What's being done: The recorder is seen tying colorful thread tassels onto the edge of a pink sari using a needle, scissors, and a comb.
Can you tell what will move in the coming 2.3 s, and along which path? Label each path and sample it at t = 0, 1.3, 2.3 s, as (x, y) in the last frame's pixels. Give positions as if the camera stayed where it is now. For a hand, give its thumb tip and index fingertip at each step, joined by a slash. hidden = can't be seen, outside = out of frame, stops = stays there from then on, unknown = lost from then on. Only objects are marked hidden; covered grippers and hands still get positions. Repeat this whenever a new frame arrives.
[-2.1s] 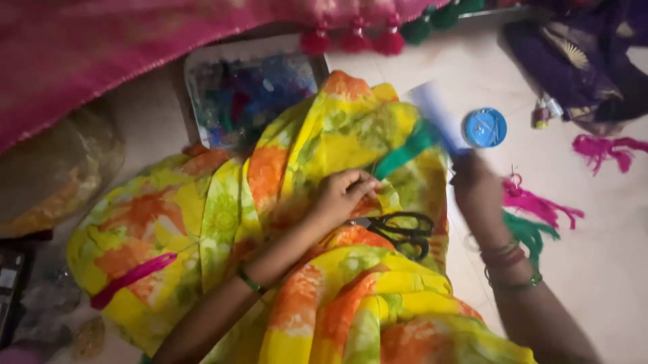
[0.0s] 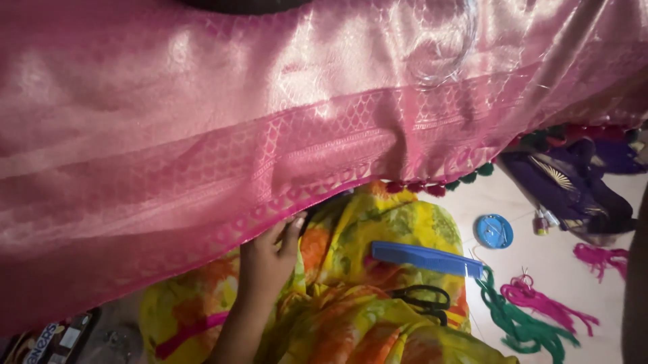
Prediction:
pink sari with tassels: (283, 121) (271, 151) (273, 149)
left hand: (297, 221)/(295, 210) (371, 241)/(367, 222) (373, 235)/(375, 221)
right hand: (601, 174)/(601, 152) (396, 234)/(391, 226) (392, 238)/(385, 230)

